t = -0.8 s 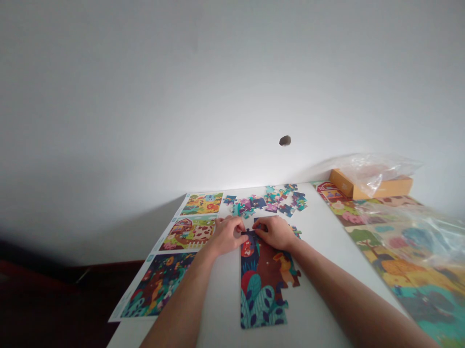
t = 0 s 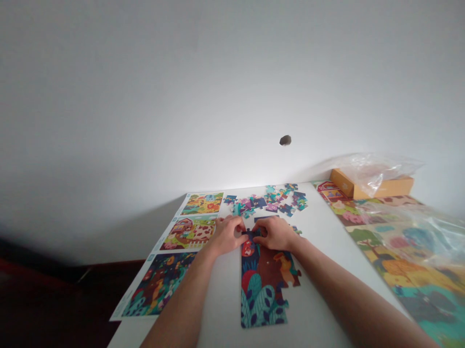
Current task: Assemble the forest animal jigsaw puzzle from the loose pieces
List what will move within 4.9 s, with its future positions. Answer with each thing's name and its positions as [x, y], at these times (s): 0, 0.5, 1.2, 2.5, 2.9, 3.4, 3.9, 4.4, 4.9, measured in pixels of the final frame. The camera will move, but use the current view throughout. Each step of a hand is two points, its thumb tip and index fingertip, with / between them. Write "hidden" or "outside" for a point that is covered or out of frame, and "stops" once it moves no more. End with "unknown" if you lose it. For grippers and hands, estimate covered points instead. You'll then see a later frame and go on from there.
puzzle piece with red animal: [248, 245] [248, 244] [248, 246] [246, 255] stops
dark blue corner puzzle piece: [259, 202] [259, 202] [259, 202] [259, 202] [259, 202] [261, 211] [258, 214] [260, 215] [251, 215]
left hand: [247, 237]/[244, 233] [247, 237]/[244, 233] [248, 237]/[246, 233] [236, 218]/[236, 207] [239, 221]/[244, 216] [241, 222]/[249, 215] [246, 223]/[250, 220] [248, 226]/[251, 209] [247, 221]/[250, 208]
right hand: [256, 239]/[255, 232] [259, 234]/[255, 230] [264, 237]/[252, 234] [263, 229]/[260, 220] [259, 223]/[258, 209] [265, 217]/[263, 217] [264, 218]/[265, 217] [266, 218]/[263, 211] [261, 220]/[254, 208]

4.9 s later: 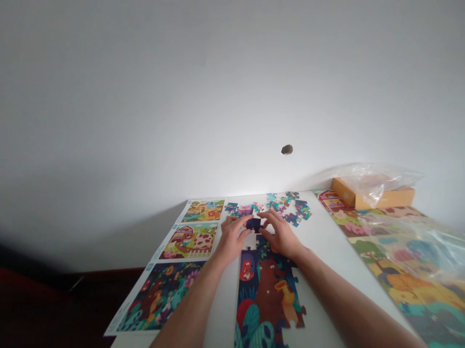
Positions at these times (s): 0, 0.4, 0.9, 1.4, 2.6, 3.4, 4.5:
partly assembled forest puzzle: [266, 298] [266, 298] [266, 298] [266, 298] [266, 298] [262, 296] [254, 289]
puzzle piece with red animal: [247, 267] [247, 267] [247, 267] [247, 267] [247, 267] [244, 265] [236, 268]
dark blue corner puzzle piece: [254, 224] [252, 221] [249, 229] [249, 242] [249, 243] [247, 241] [243, 240]
left hand: [248, 230]/[252, 216] [246, 227]/[250, 214] [245, 227]/[248, 221] [247, 235]/[248, 234] [250, 241]/[249, 235] [242, 235]/[249, 231] [235, 230]/[242, 228]
right hand: [263, 229]/[256, 217] [262, 228]/[257, 215] [260, 232]/[255, 221] [258, 242]/[254, 232] [267, 241]/[255, 240] [261, 267]/[246, 247] [281, 219]/[280, 217]

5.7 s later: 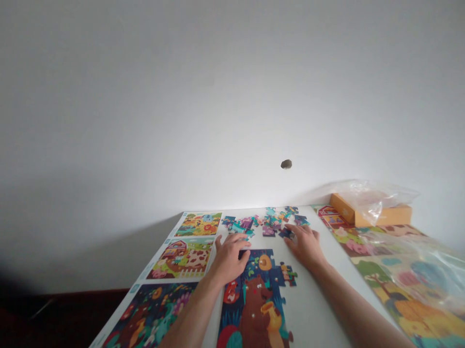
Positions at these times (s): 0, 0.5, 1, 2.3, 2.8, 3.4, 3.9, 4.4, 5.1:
navy and teal leaf puzzle piece: hidden hidden hidden hidden [248, 231] [260, 238] [260, 239] [255, 236] [253, 233]
left hand: [246, 251]/[252, 249] [255, 268]/[260, 253] [256, 269]/[265, 258] [258, 269]/[264, 259] [243, 246]/[245, 236] [254, 256]/[258, 241] [253, 253]/[255, 240] [250, 250]/[252, 238] [260, 263]/[261, 250]
right hand: [287, 238]/[285, 226] [288, 241]/[284, 227] [283, 239]/[282, 230] [295, 233]/[295, 227] [288, 236]/[286, 229] [268, 256]/[262, 243] [276, 243]/[273, 237] [277, 243]/[274, 238] [288, 237]/[287, 231]

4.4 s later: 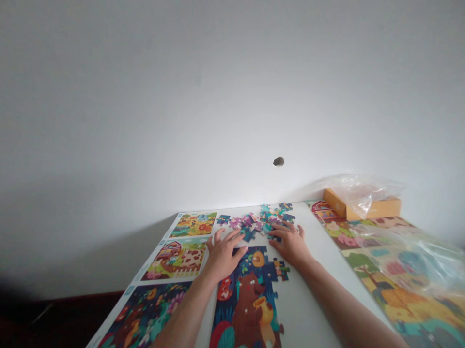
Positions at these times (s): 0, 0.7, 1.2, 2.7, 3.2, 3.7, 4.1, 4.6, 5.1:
partly assembled forest puzzle: [246, 311] [246, 311] [246, 311] [246, 311] [246, 311] [244, 311] [235, 305] stops
blue animal puzzle piece: [274, 235] [274, 235] [274, 235] [274, 235] [273, 237] [281, 228] [275, 231] [262, 253] [274, 282]
navy puzzle piece with orange pattern: [281, 270] [281, 270] [281, 270] [281, 270] [281, 270] [281, 270] [272, 265] stops
teal patterned puzzle piece: hidden [281, 228] [279, 229] hidden hidden hidden hidden [289, 233] [289, 233]
left hand: [244, 248]/[246, 236] [254, 260]/[255, 248] [256, 265]/[259, 254] [256, 271]/[260, 254] [255, 269]/[259, 257] [262, 295]/[268, 265] [251, 286]/[260, 261] [256, 264]/[258, 243] [254, 273]/[263, 266]
right hand: [272, 240]/[268, 235] [282, 233]/[281, 227] [277, 235]/[281, 225] [279, 240]/[276, 224] [278, 243]/[273, 222] [280, 225]/[282, 226] [279, 227]/[280, 225] [266, 248]/[269, 249] [280, 276]/[271, 272]

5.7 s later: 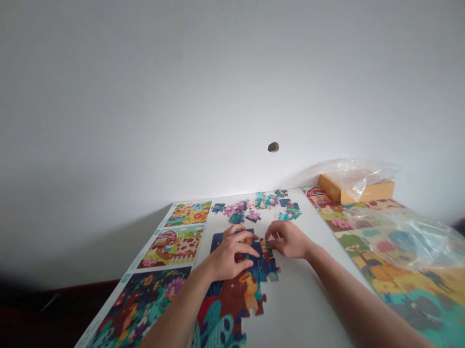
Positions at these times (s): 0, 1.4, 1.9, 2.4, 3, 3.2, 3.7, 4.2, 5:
left hand: [251, 263]/[260, 258] [254, 268]/[260, 268] [252, 268]/[260, 267] [253, 267]/[260, 267] [253, 267]/[260, 267] [253, 268]/[259, 269] [253, 269]/[261, 270] [252, 270]/[260, 269] [251, 251]/[257, 247]
right hand: [273, 244]/[266, 242] [269, 256]/[268, 249] [269, 256]/[268, 249] [269, 256]/[268, 251] [268, 258]/[268, 253] [267, 261]/[267, 254] [276, 254]/[271, 250] [272, 259]/[266, 254] [275, 249]/[266, 250]

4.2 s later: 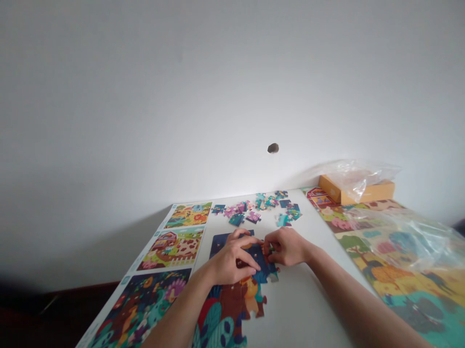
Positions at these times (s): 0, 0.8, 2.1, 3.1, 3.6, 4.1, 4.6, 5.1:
teal patterned puzzle piece: [283, 219] [283, 219] [276, 222] [279, 217] [270, 221] [274, 224] stops
left hand: [253, 271]/[261, 271] [251, 252]/[257, 248] [241, 238]/[244, 230] [240, 238]/[238, 225] [240, 237]/[241, 230] [239, 236]/[239, 228] [234, 230]/[234, 225] [230, 224]/[229, 212]
right hand: [273, 261]/[266, 255] [276, 250]/[266, 252] [274, 228]/[273, 220] [283, 224]/[275, 218] [274, 228]/[267, 213] [275, 229]/[269, 217] stops

